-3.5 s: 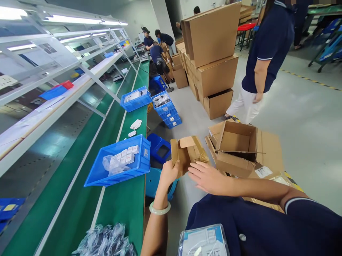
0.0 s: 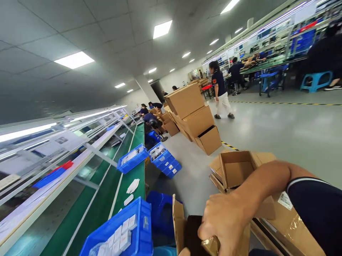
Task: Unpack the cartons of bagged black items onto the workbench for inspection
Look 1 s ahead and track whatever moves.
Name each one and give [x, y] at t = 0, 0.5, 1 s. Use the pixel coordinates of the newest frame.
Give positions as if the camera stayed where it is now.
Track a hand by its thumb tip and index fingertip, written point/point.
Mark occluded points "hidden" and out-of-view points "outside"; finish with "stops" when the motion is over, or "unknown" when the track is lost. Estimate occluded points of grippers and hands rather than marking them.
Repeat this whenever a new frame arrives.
small taped box with green label: [206, 233] [205, 241] [236, 231]
right hand: outside/[215, 239] outside/[237, 226] [222, 224]/[232, 215]

